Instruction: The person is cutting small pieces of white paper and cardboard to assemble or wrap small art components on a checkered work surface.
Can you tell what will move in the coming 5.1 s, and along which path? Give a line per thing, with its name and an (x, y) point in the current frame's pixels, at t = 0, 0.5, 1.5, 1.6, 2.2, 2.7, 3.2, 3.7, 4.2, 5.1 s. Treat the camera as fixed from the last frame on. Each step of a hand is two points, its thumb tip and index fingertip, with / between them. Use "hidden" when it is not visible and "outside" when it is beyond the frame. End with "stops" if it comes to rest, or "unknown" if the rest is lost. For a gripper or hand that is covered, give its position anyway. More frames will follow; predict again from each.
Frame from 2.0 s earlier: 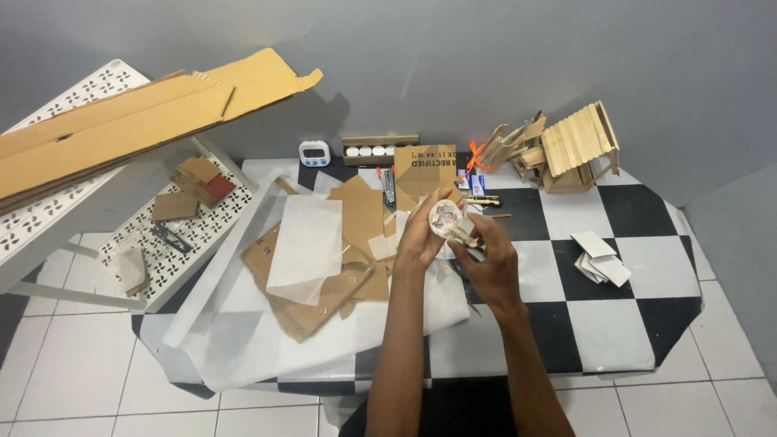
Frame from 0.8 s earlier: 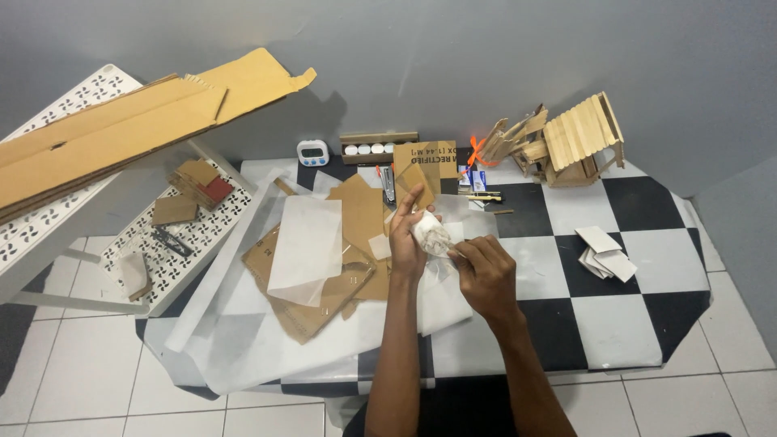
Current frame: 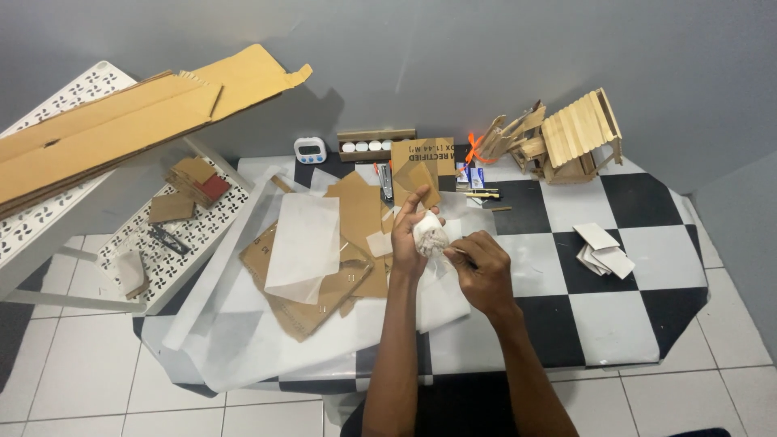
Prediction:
small glue cup: (430, 234) (432, 234) (433, 235) (433, 235) (437, 234) (436, 231) (442, 232) (448, 238) (447, 239) (512, 231)
wooden glue applicator stick: (454, 251) (454, 250) (469, 245) (471, 244) (470, 251) (464, 255) (481, 247) (473, 254) (474, 257) (529, 241)
small cardboard rectangle: (420, 195) (425, 198) (423, 196) (423, 196) (427, 195) (419, 193) (428, 198) (440, 192) (439, 195) (479, 199)
left hand: (425, 216)/(427, 187) (427, 217)/(428, 189) (425, 217)/(427, 191) (424, 215)/(425, 190) (428, 213)/(428, 190) (425, 210)/(424, 192) (427, 209)/(428, 198) (442, 214)/(444, 193) (442, 215)/(444, 197) (494, 213)/(486, 200)
right hand: (445, 245)/(449, 253) (447, 245)/(451, 254) (469, 237)/(468, 250) (484, 232)/(480, 246) (472, 245)/(468, 251) (468, 252)/(466, 258) (501, 239)/(494, 253) (477, 251)/(475, 259) (476, 254)/(476, 263) (549, 232)/(539, 235)

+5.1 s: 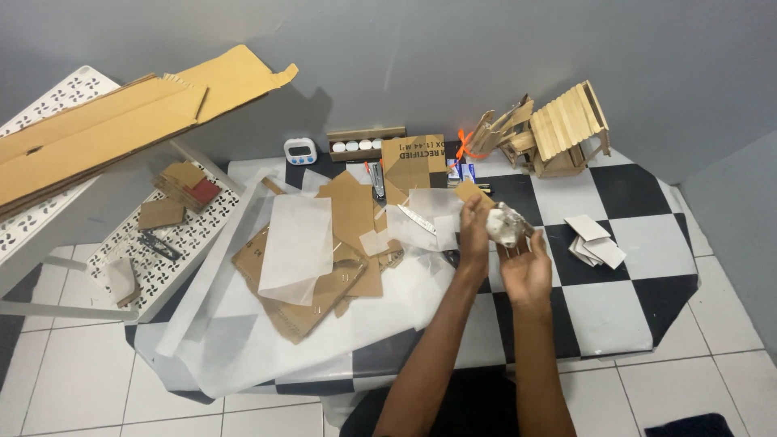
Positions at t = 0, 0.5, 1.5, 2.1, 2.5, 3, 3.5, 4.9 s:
small glue cup: (505, 225) (524, 246) stops
wooden glue applicator stick: (522, 234) (542, 232) (514, 179) (462, 216) stops
small cardboard rectangle: (471, 194) (493, 206) (402, 132) (411, 218) (417, 223) stops
left hand: (486, 208)/(479, 195) (506, 232)/(500, 217) (407, 141)/(406, 139) (423, 229)/(413, 219) (426, 233)/(417, 217) (433, 234)/(423, 216) stops
right hand: (541, 225)/(532, 228) (564, 242)/(557, 247) (526, 204)/(526, 196) (479, 232)/(472, 217) (473, 232)/(466, 219) (485, 234)/(479, 220) stops

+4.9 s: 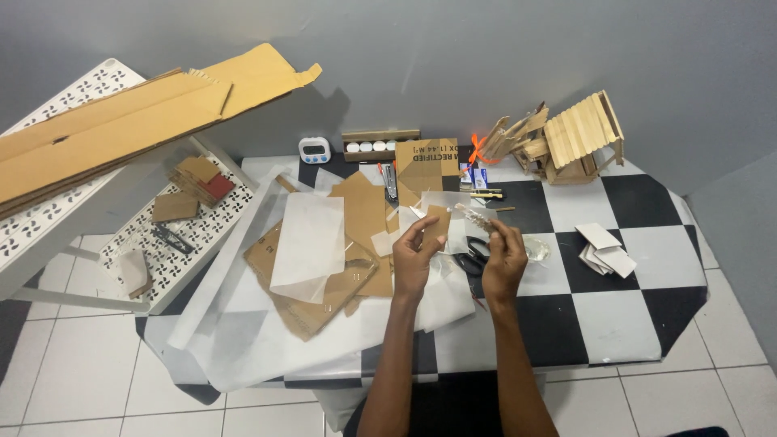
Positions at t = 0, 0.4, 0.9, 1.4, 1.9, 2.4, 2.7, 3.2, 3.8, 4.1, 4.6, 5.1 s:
left hand: (447, 237)/(437, 215) (446, 237)/(437, 214) (445, 237)/(436, 216) (444, 239)/(434, 215) (445, 241)/(438, 219) (441, 234)/(430, 222) (445, 234)/(434, 221) (446, 235)/(435, 223) (436, 227)/(426, 215) stops
right hand: (496, 233)/(490, 220) (495, 233)/(490, 220) (497, 234)/(490, 222) (497, 237)/(491, 225) (503, 238)/(498, 225) (498, 238)/(490, 225) (493, 238)/(484, 225) (498, 238)/(490, 225) (494, 226)/(483, 213) (484, 223)/(472, 212) stops

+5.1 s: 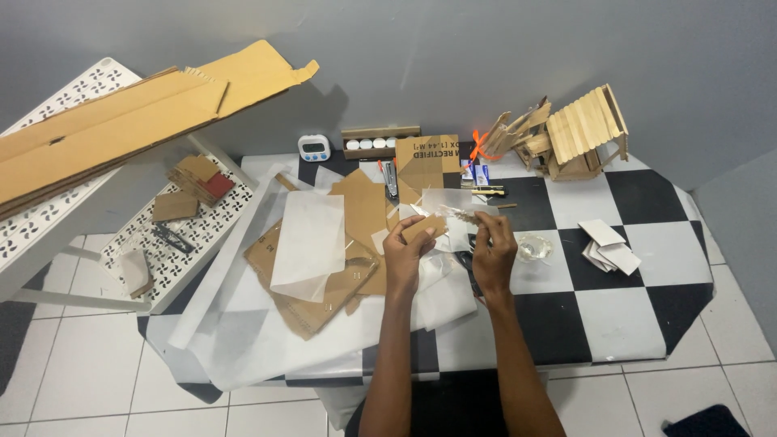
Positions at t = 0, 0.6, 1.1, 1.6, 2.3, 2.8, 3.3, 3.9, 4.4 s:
wooden glue applicator stick: (464, 215) (469, 214) (483, 205) (476, 212) (459, 221) (468, 220) stops
small cardboard rectangle: (426, 228) (425, 228) (412, 151) (421, 190) (418, 202) (420, 201) (418, 201) stops
left hand: (434, 229)/(424, 216) (433, 229)/(422, 217) (418, 149)/(406, 145) (432, 199)/(424, 193) (428, 209)/(420, 215) (431, 208)/(423, 210) (429, 210)/(421, 214) (425, 210)/(417, 216) (414, 209)/(414, 210)

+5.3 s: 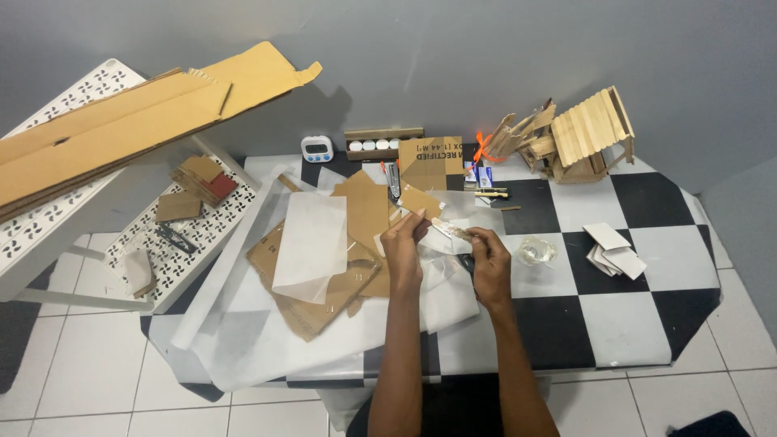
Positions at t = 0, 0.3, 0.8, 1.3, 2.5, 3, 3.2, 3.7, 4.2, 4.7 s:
wooden glue applicator stick: (456, 231) (460, 232) (461, 231) (460, 229) (455, 237) (464, 229) (463, 231) (460, 234) (453, 240) (450, 247)
right hand: (475, 235)/(466, 229) (483, 235)/(472, 231) (482, 236)/(472, 230) (476, 241)/(467, 235) (469, 247)/(460, 247) (477, 241)/(469, 237) (479, 242)/(470, 241) (475, 245)/(467, 242) (467, 247)/(459, 250) (464, 250)/(455, 254)

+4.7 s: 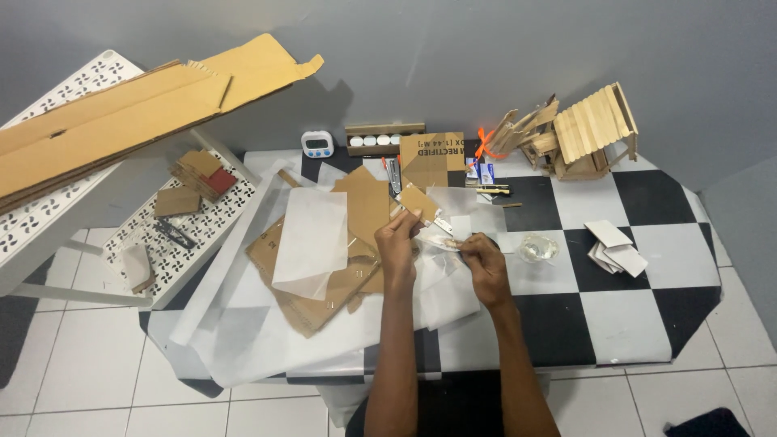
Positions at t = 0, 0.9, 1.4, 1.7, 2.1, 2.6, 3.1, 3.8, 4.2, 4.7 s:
wooden glue applicator stick: (450, 244) (483, 217) (485, 214) (482, 214) (474, 217) (536, 209) (542, 223) (552, 240) stops
small cardboard rectangle: (419, 202) (447, 226) (444, 229) (452, 238) (459, 244) (446, 234) (432, 226) (422, 225) (422, 224) (431, 228)
small translucent white paper piece: (461, 229) (461, 229) (461, 229) (461, 229) (461, 229) (461, 229) (461, 229) (461, 229) (445, 233) (441, 235)
left hand: (421, 210)/(421, 208) (446, 233)/(444, 214) (443, 237)/(442, 216) (449, 242)/(453, 224) (456, 245)/(462, 226) (445, 238)/(446, 220) (429, 230)/(426, 218) (416, 229)/(413, 219) (420, 228)/(418, 218) (428, 224)/(434, 215)
right hand: (465, 247)/(456, 250) (502, 226)/(492, 223) (506, 225)/(494, 220) (510, 211)/(499, 212) (495, 211)/(489, 213) (552, 211)/(550, 203) (541, 240)/(540, 227) (466, 234)/(473, 210) (444, 233)/(451, 230) (442, 239)/(454, 234)

